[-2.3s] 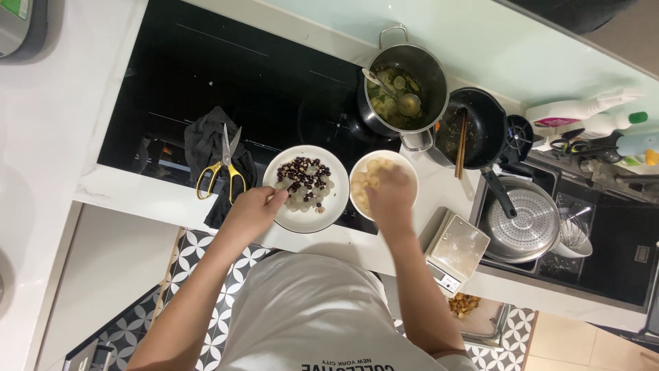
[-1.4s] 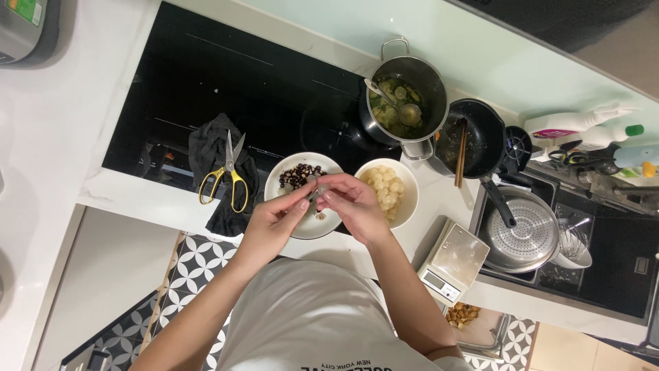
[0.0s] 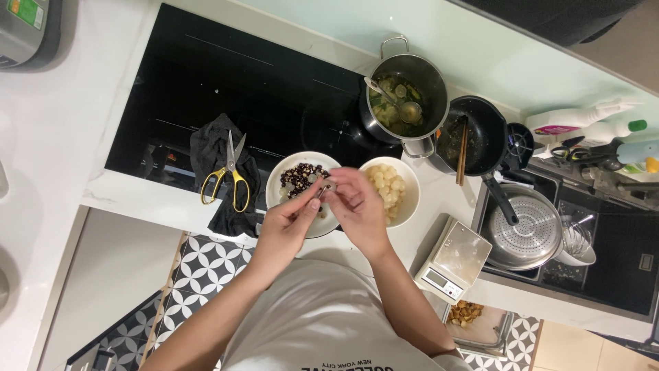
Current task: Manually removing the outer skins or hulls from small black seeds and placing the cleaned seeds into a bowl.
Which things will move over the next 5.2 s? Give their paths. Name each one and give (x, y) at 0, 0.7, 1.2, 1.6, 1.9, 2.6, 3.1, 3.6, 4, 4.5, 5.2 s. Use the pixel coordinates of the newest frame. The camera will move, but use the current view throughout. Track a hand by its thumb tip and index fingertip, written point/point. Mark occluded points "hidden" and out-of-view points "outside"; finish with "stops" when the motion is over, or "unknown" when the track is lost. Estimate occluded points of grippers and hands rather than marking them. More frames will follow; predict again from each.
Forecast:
small thin metal pitting tool: (320, 193) (327, 195) (320, 189) (326, 192) (327, 192) (325, 195) (327, 196) hidden hidden hidden (287, 191)
translucent peeled longan: (329, 187) (334, 190) (333, 186) (336, 187) (335, 188) (330, 187) (332, 194) (322, 197) (321, 204) (317, 214) hidden
left hand: (317, 205)/(321, 181) (322, 205)/(329, 183) (316, 200)/(322, 177) (322, 205)/(329, 181) (321, 205)/(327, 181) (321, 206)/(326, 178) (322, 208)/(328, 184) (306, 214)/(318, 186) (314, 212)/(321, 192) (310, 217)/(322, 212) (286, 197)/(290, 189)
right hand: (328, 195)/(329, 174) (332, 195)/(334, 185) (335, 186)/(339, 174) (334, 191)/(336, 178) (333, 192)/(334, 178) (338, 193)/(336, 176) (331, 196)/(332, 184) (329, 195)/(326, 182) (324, 196)/(321, 191) (325, 218)/(313, 201) (317, 209)/(306, 192)

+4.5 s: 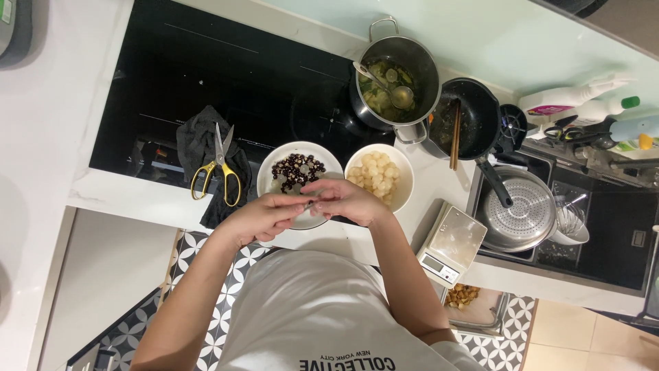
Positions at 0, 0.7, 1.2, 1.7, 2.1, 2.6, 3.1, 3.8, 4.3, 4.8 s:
small thin metal pitting tool: hidden (278, 183) (274, 177) (297, 188) (302, 183) (302, 181) (303, 180) (308, 178) (309, 186) hidden
translucent peeled longan: hidden hidden hidden (305, 181) (309, 178) (314, 175) (314, 175) (314, 174) (317, 172) (318, 181)
left hand: (301, 208)/(314, 202) (277, 189)/(280, 181) (269, 183)/(276, 184) (296, 200)/(298, 174) (300, 196)/(302, 172) (302, 195)/(305, 169) (299, 191)/(303, 175) (306, 190)/(308, 170) (307, 193)/(310, 167) (309, 194)/(315, 171)
right hand: (317, 208)/(304, 191) (309, 200)/(297, 182) (304, 191)/(291, 180) (309, 189)/(303, 170) (309, 184)/(307, 168) (313, 181)/(312, 167) (318, 184)/(314, 167) (313, 181)/(314, 174) (321, 179)/(316, 168) (317, 188)/(314, 181)

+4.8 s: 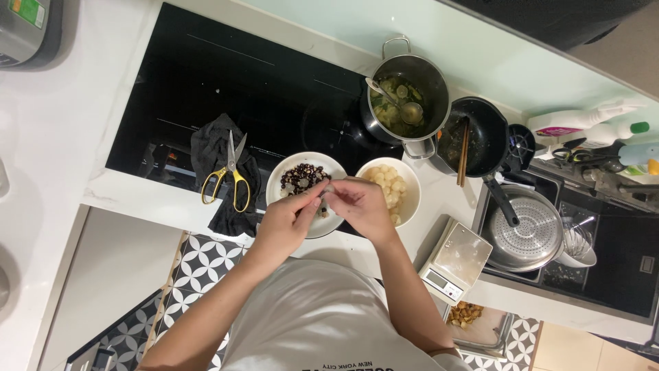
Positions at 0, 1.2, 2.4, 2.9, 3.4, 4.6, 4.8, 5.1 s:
small thin metal pitting tool: hidden (317, 190) (312, 192) (278, 180) (293, 188) (311, 194) stops
translucent peeled longan: hidden hidden hidden hidden (301, 182) (317, 189) stops
left hand: (320, 202)/(327, 179) (314, 198)/(318, 175) (308, 204)/(312, 185) (273, 187)/(273, 186) (289, 197)/(293, 186) (308, 204)/(309, 179) (310, 208)/(312, 184) (309, 206)/(315, 185)
right hand: (327, 196)/(324, 189) (327, 189)/(324, 173) (337, 191)/(341, 188) (298, 213)/(297, 201) (309, 198)/(307, 188) (319, 196)/(314, 178) (320, 197)/(318, 183) (320, 195)/(317, 185)

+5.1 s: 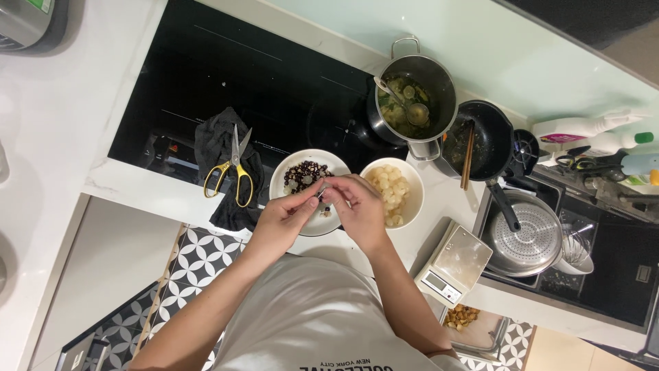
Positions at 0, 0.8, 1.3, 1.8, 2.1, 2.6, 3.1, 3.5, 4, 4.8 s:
small thin metal pitting tool: (320, 193) (321, 190) (317, 189) (318, 188) (309, 185) (295, 179) (282, 174) (289, 179) (317, 194) hidden
left hand: (316, 203)/(322, 182) (319, 198)/(324, 175) (314, 196)/(319, 174) (315, 196)/(321, 180) (314, 205)/(322, 178) (319, 204)/(326, 181) (278, 178)/(278, 178) (283, 187)/(287, 188) (315, 204)/(320, 178) (320, 200)/(325, 177)
right hand: (327, 192)/(324, 182) (331, 188)/(327, 176) (327, 189)/(326, 174) (327, 190)/(325, 178) (331, 188)/(326, 179) (332, 188)/(325, 188) (360, 190)/(362, 184) (297, 202)/(290, 191) (332, 191)/(328, 176) (330, 193)/(330, 179)

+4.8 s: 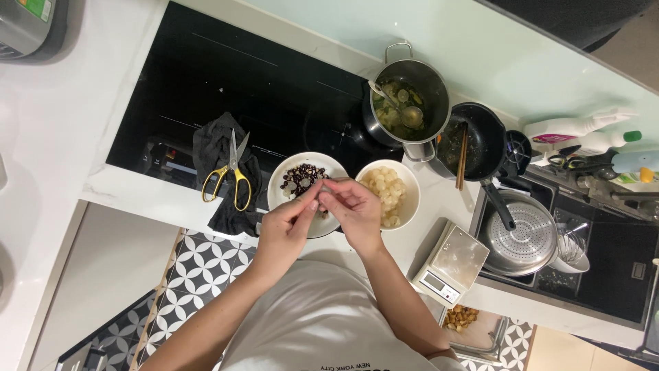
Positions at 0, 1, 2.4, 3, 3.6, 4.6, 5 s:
small thin metal pitting tool: hidden (320, 193) (315, 202) (284, 181) (310, 194) (314, 191) (323, 193)
translucent peeled longan: (323, 188) (325, 187) (322, 203) hidden hidden hidden hidden
left hand: (315, 206)/(319, 182) (315, 203)/(319, 180) (312, 208)/(318, 193) (278, 188)/(284, 191) (307, 205)/(311, 183) (312, 201)/(315, 175) (319, 205)/(324, 180)
right hand: (325, 198)/(325, 185) (332, 189)/(327, 179) (329, 200)/(325, 198) (290, 199)/(284, 189) (328, 192)/(323, 180) (328, 193)/(326, 176) (326, 197)/(326, 183)

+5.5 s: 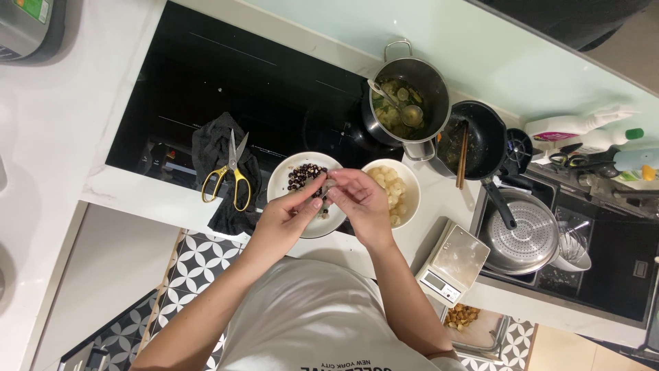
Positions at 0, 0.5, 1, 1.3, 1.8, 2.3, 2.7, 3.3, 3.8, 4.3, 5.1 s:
small thin metal pitting tool: (322, 195) (322, 189) (325, 194) (321, 194) (324, 198) (314, 208) (282, 189) (285, 191) (314, 201) (316, 198) (318, 196)
translucent peeled longan: (329, 184) (329, 190) (332, 188) (328, 190) (332, 193) (319, 208) hidden hidden hidden hidden hidden
translucent peeled longan: hidden hidden hidden hidden hidden hidden hidden (303, 186) (322, 193) stops
left hand: (320, 203)/(324, 176) (316, 198)/(325, 182) (322, 202)/(328, 180) (318, 202)/(324, 180) (318, 205)/(328, 186) (312, 214)/(317, 195) (279, 195)/(281, 190) (280, 199)/(285, 194) (312, 210)/(317, 186) (313, 206)/(318, 188) (316, 205)/(320, 186)
right hand: (332, 192)/(331, 178) (332, 191)/(330, 178) (333, 194)/(334, 180) (332, 197)/(332, 182) (336, 196)/(333, 188) (323, 199)/(323, 201) (359, 192)/(365, 191) (302, 193)/(301, 184) (325, 201)/(321, 185) stops

